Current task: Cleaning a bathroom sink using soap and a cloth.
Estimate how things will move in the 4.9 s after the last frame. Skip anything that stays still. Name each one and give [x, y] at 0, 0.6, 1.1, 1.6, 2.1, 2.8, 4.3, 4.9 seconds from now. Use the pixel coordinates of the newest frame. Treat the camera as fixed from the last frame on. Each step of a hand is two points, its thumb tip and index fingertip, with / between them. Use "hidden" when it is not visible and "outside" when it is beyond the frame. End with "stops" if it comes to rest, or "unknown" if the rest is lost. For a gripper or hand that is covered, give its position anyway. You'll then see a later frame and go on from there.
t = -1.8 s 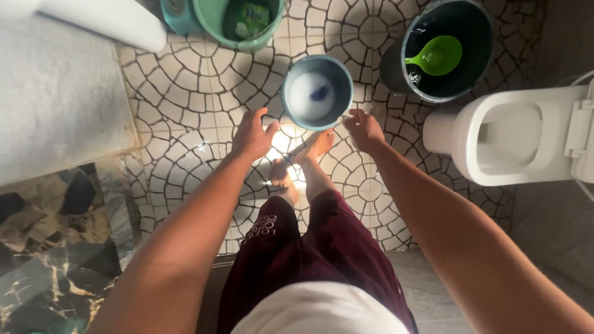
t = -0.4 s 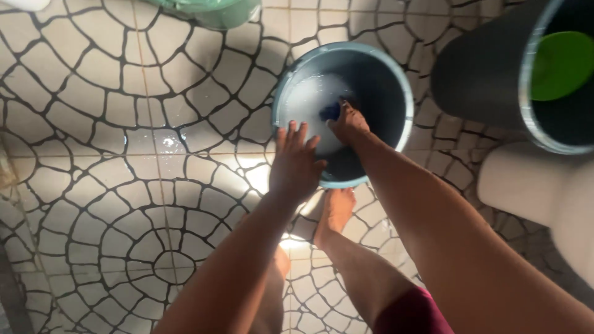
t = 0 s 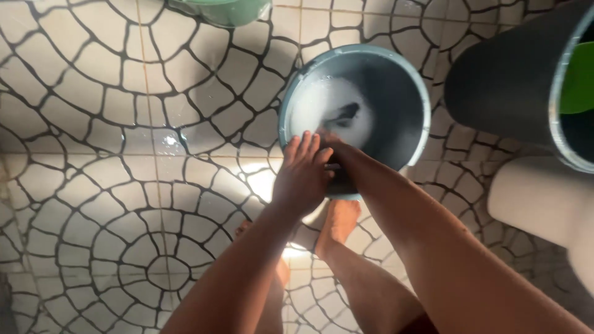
blue mesh cloth: [344, 146] [343, 195] [327, 249] [243, 323] outside hidden hidden hidden
left hand: [333, 173]/[327, 150] [343, 196]/[320, 181] [296, 239]/[322, 211] outside unknown
right hand: [312, 133]/[321, 110] [341, 208]/[345, 197] [336, 243]/[333, 217] [286, 273]/[227, 241] outside outside unknown

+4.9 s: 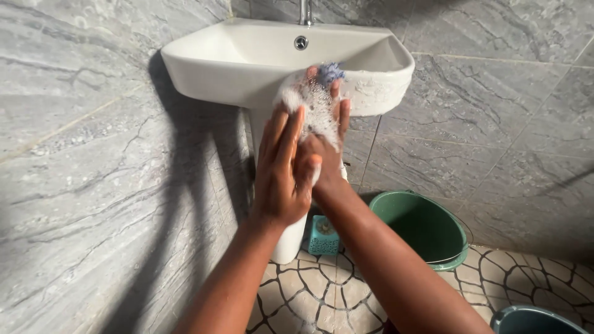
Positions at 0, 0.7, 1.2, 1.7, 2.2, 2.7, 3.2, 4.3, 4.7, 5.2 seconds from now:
blue mesh cloth: [329, 76] [303, 98] [293, 106] [330, 115] [274, 104] [253, 117] [240, 104] [319, 120] [327, 133] [314, 117]
left hand: [319, 159]/[299, 111] [313, 128]/[285, 88] [283, 118]/[281, 94] [306, 128]/[315, 109] [274, 113]/[269, 89] [245, 129]/[259, 100] [227, 108]/[236, 104] [312, 141]/[323, 107] [300, 144]/[310, 136] [307, 145]/[303, 117]
right hand: [279, 135]/[287, 97] [331, 112]/[325, 89] [341, 101]/[355, 67] [334, 116]/[346, 78] [339, 110]/[354, 74] [344, 108]/[363, 75] [343, 109]/[362, 75] [333, 121]/[340, 85] [335, 140]/[347, 129] [324, 142]/[321, 111]

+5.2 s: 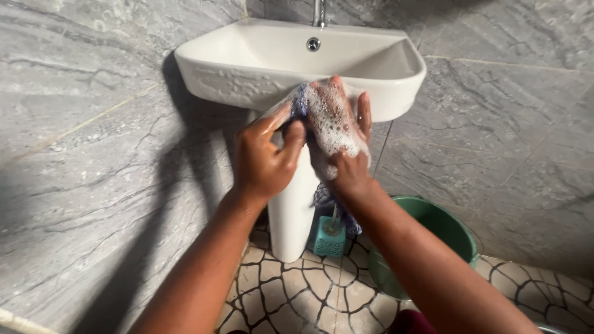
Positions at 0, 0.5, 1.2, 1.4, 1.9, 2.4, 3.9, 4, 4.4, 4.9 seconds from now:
blue mesh cloth: [304, 104] [393, 102] [406, 105] [408, 102] [369, 120] [413, 91] [392, 82] [386, 68] [406, 63] [400, 58]
left hand: [296, 129]/[292, 104] [348, 141]/[340, 74] [367, 108]/[358, 69] [365, 103]/[354, 68] [358, 102]/[353, 69] [356, 127]/[345, 77] [363, 136]/[348, 91] [363, 136]/[347, 91] [362, 133]/[348, 88] [362, 135]/[343, 88]
right hand: [316, 128]/[311, 99] [378, 126]/[370, 88] [411, 111]/[434, 64] [401, 113]/[417, 69] [360, 111]/[382, 79] [398, 124]/[408, 74] [399, 89]/[382, 69] [385, 93]/[371, 82] [401, 63]/[401, 49] [402, 63]/[406, 45]

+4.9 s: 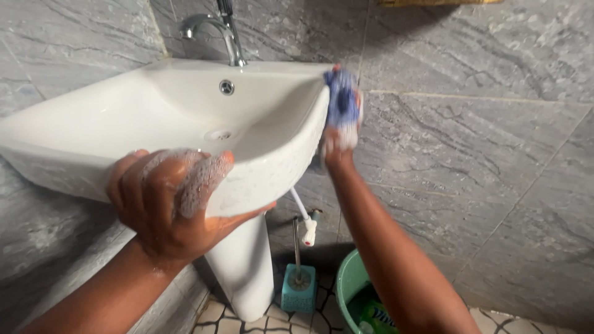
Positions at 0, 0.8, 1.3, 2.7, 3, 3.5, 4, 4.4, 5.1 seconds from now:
blue mesh cloth: [343, 100] [280, 202] [177, 255] [192, 189] [185, 178] [167, 174] [224, 188] [200, 189] [251, 179]
left hand: [267, 206]/[219, 161] [223, 218]/[231, 161] [185, 297]/[220, 245] [152, 196]/[189, 179] [153, 186]/[186, 163] [115, 194]/[177, 153] [111, 201]/[158, 166] [114, 219]/[201, 169] [159, 205]/[238, 164]
right hand: [345, 105]/[348, 85] [291, 203]/[302, 140] outside/[138, 245] [232, 172]/[249, 133] [235, 179]/[254, 138] [237, 274]/[276, 226] [253, 250]/[284, 202] [250, 237]/[249, 222] [264, 210]/[264, 173]

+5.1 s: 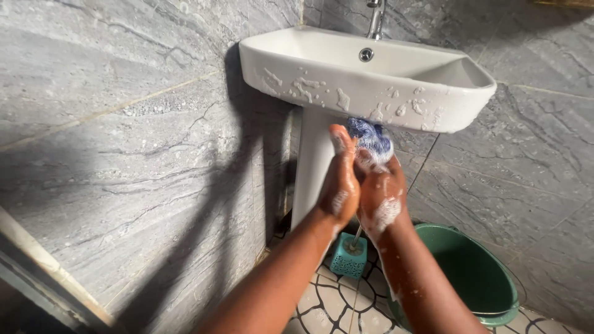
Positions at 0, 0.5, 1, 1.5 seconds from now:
blue mesh cloth: [369, 137] [330, 127] [325, 117] [329, 151]
left hand: [337, 137]/[353, 128] [336, 125]/[338, 131] [317, 107]/[321, 108] [328, 152]/[336, 163]
right hand: [370, 161]/[371, 137] [343, 143]/[343, 140] [366, 185]/[370, 156] [357, 216]/[363, 202]

